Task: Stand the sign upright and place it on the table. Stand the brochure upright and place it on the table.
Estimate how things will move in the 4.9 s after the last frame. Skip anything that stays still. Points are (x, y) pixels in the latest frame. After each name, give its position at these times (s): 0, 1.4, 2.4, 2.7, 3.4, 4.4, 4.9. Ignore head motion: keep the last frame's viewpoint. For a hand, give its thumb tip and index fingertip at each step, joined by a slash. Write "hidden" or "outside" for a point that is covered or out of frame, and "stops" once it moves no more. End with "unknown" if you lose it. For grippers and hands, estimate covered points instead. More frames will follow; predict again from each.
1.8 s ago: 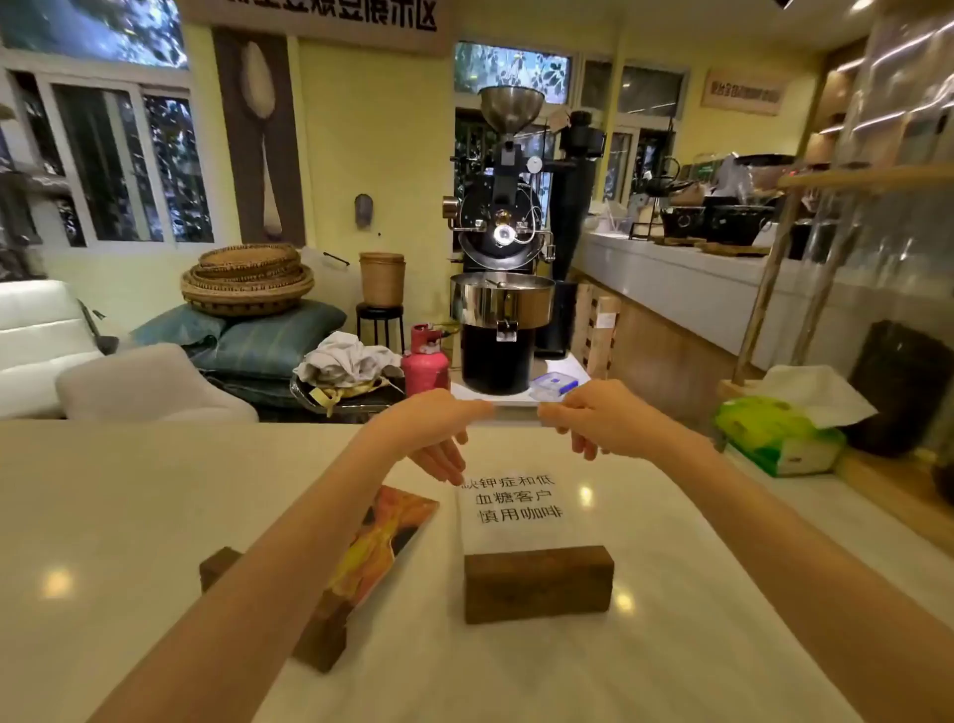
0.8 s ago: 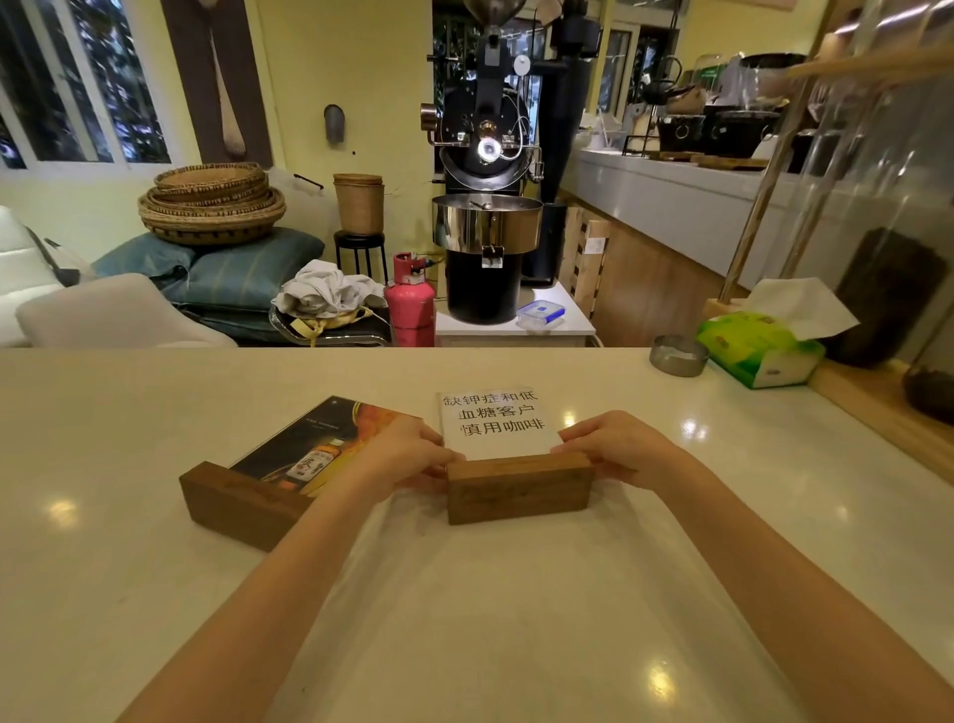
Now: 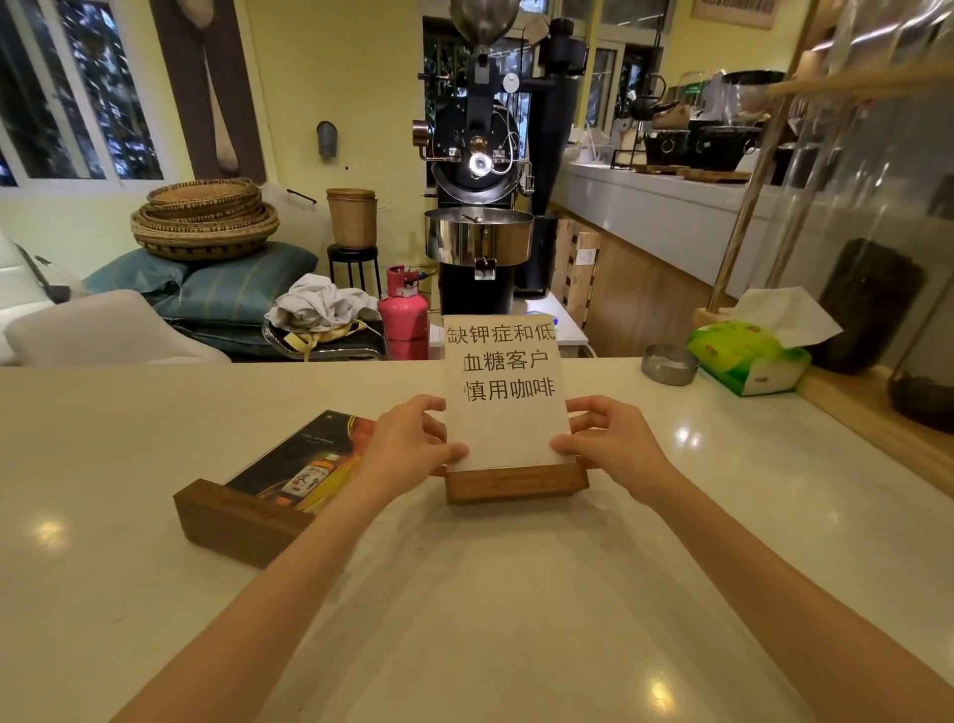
white Chinese text sign with wooden base: (507, 405) (531, 416) stops
black and orange brochure with wooden base: (286, 482) (286, 482) (249, 491) (265, 456) (295, 434) (302, 448) (294, 457)
left hand: (468, 448)/(447, 400) (467, 458)/(455, 413) (265, 474)/(272, 467) (281, 455)/(280, 428) (318, 441)/(310, 410) (333, 472)/(307, 416) (359, 492)/(306, 396)
right hand: (548, 439)/(558, 407) (565, 451)/(602, 431) (325, 503)/(340, 497) (347, 476)/(361, 468) (391, 474)/(397, 454) (464, 479)/(477, 448) (566, 460)/(577, 429)

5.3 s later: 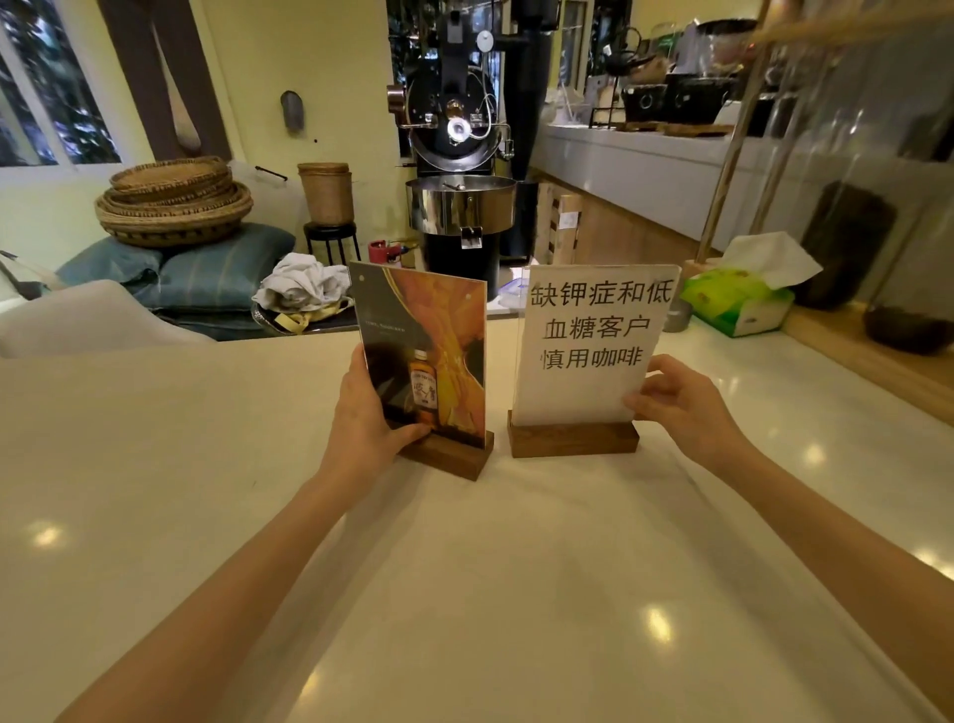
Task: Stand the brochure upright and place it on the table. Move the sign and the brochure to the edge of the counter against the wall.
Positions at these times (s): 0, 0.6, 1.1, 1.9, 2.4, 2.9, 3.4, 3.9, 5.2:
white Chinese text sign with wooden base: (589, 361) (749, 347) (894, 345) outside outside outside outside outside outside
black and orange brochure with wooden base: (426, 368) (603, 327) (723, 310) (812, 301) (836, 301) (843, 301) (856, 292) (862, 292) (871, 289)
left hand: (436, 423)/(383, 344) (603, 377)/(563, 304) (712, 359)/(680, 285) (792, 345)/(775, 264) (818, 345)/(797, 270) (833, 354)/(811, 301) (808, 358)/(811, 353) (825, 361)/(822, 352) (872, 380)/(881, 378)
right hand: (624, 397)/(623, 369) (788, 384)/(788, 359) (929, 391)/(933, 362) outside outside outside (900, 233)/(918, 250) (922, 229)/(917, 243) outside

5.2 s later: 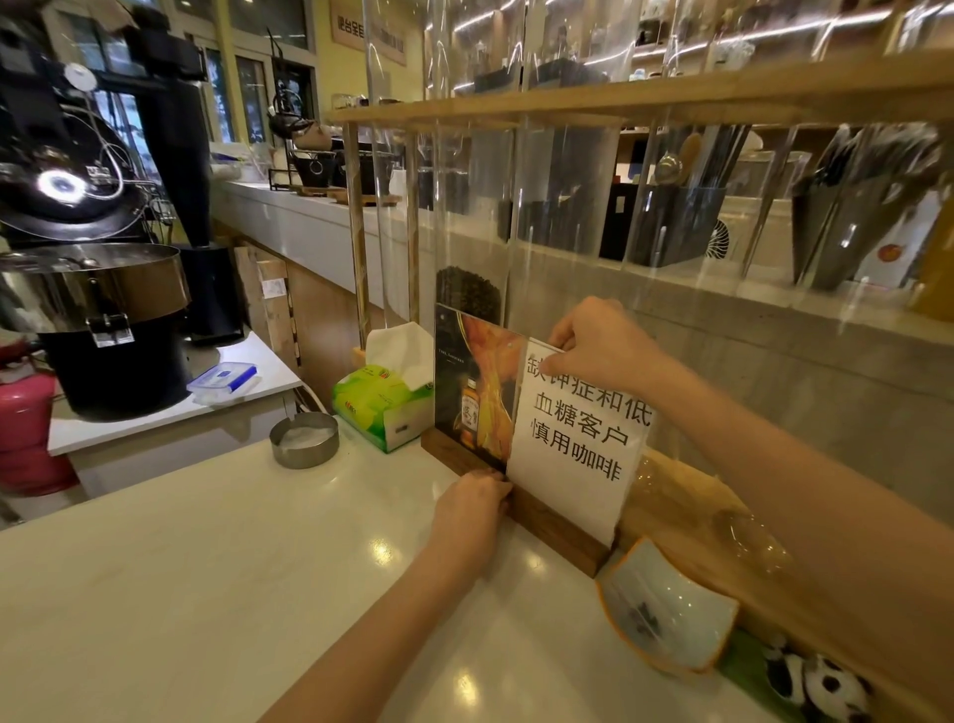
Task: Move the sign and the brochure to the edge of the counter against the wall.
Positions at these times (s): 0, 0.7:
left hand: (505, 491)/(517, 480) (511, 532)/(508, 480)
right hand: (539, 363)/(544, 358) (518, 359)/(526, 321)

